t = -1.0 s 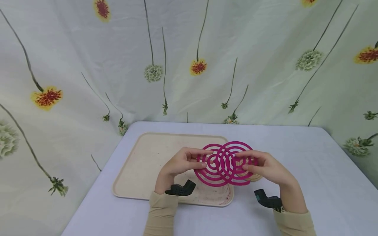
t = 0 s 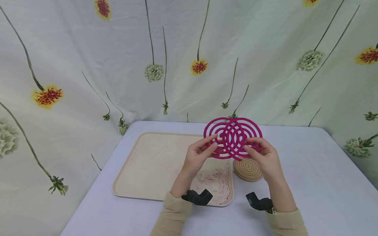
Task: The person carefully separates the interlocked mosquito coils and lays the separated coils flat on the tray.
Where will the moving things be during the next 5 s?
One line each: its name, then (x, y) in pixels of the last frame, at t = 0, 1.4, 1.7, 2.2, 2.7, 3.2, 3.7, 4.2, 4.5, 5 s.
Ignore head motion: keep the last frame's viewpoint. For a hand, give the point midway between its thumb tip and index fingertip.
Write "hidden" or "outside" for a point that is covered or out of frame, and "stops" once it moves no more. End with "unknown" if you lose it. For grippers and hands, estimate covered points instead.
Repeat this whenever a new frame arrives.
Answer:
magenta spiral mosquito coil: (223, 138) (218, 136) (221, 131) (215, 160) (214, 149) (220, 141) (214, 150) (218, 136) (218, 133) (202, 130)
magenta spiral mosquito coil: (243, 139) (240, 139) (242, 134) (237, 156) (234, 151) (235, 143) (231, 150) (237, 137) (243, 133) (241, 136)
left hand: (208, 140) (204, 136) (206, 135) (204, 155) (200, 145) (203, 142) (201, 142) (203, 135) (202, 134) (183, 129)
right hand: (238, 143) (238, 137) (240, 134) (234, 148) (234, 145) (237, 140) (233, 144) (240, 136) (247, 134) (248, 137)

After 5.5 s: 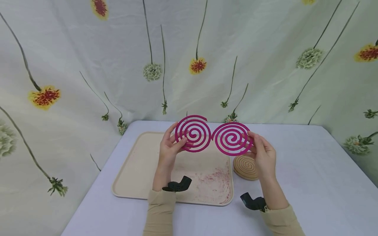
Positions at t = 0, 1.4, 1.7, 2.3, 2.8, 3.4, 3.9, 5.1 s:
magenta spiral mosquito coil: (193, 134) (182, 143) (182, 147) stops
magenta spiral mosquito coil: (232, 139) (216, 144) (216, 149) (215, 151) (211, 151) stops
left hand: (173, 130) (166, 143) (165, 147) (165, 148) (169, 149) (174, 144) (209, 147) (234, 164)
right hand: (244, 134) (222, 146) (222, 150) (220, 152) (217, 153) (236, 145) (255, 146) (251, 155)

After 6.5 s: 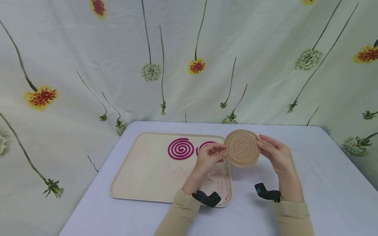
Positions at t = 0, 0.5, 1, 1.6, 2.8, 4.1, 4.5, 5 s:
tan spiral mosquito coil: (242, 148) (234, 144) (226, 140) (227, 142) (229, 146) (221, 145) (216, 148) (207, 144)
tan spiral mosquito coil: (242, 148) (234, 144) (227, 140) (228, 142) (230, 146) (236, 145) (239, 146) (233, 145)
left hand: (219, 150) (209, 143) (214, 139) (216, 143) (219, 146) (210, 140) (205, 140) (192, 139)
right hand: (251, 139) (233, 143) (222, 142) (221, 143) (223, 145) (231, 136) (235, 136) (239, 135)

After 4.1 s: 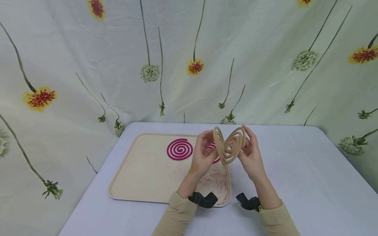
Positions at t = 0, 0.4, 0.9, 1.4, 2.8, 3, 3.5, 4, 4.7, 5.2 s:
tan spiral mosquito coil: (220, 145) (214, 147) (206, 144) (209, 142) (210, 149) (210, 145) (211, 152) (217, 135) (212, 157) (216, 171)
tan spiral mosquito coil: (234, 145) (237, 145) (232, 144) (236, 140) (235, 147) (236, 142) (235, 150) (240, 138) (240, 159) (238, 176)
left hand: (209, 140) (204, 139) (191, 139) (191, 137) (199, 145) (198, 141) (201, 144) (202, 136) (200, 149) (203, 158)
right hand: (229, 136) (233, 136) (238, 135) (239, 136) (235, 141) (238, 139) (235, 142) (241, 135) (238, 151) (234, 160)

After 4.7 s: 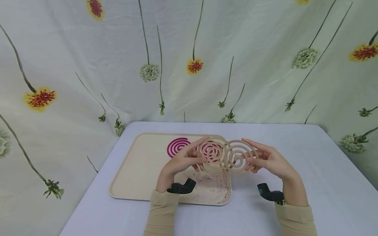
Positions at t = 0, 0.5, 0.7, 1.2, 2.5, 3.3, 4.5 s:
tan spiral mosquito coil: (212, 156) (216, 170) (214, 146) (217, 135) (218, 152) (222, 132) (213, 149)
tan spiral mosquito coil: (239, 158) (238, 175) (236, 147) (238, 134) (233, 155) (237, 134) (233, 153)
left hand: (200, 148) (203, 157) (197, 140) (200, 134) (201, 145) (203, 135) (193, 139)
right hand: (238, 150) (234, 159) (241, 138) (242, 132) (234, 147) (235, 137) (237, 148)

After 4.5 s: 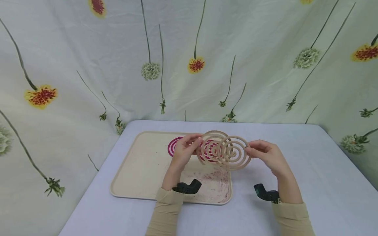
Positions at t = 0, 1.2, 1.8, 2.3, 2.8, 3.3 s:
tan spiral mosquito coil: (214, 149) (193, 146) (182, 159) (179, 160) (175, 179) (175, 183)
tan spiral mosquito coil: (234, 153) (234, 162) (225, 165) (220, 168) (214, 176) (213, 178)
left hand: (194, 138) (171, 140) (162, 156) (160, 160) (160, 170) (159, 167)
right hand: (238, 147) (238, 151) (229, 154) (223, 158) (217, 164) (217, 168)

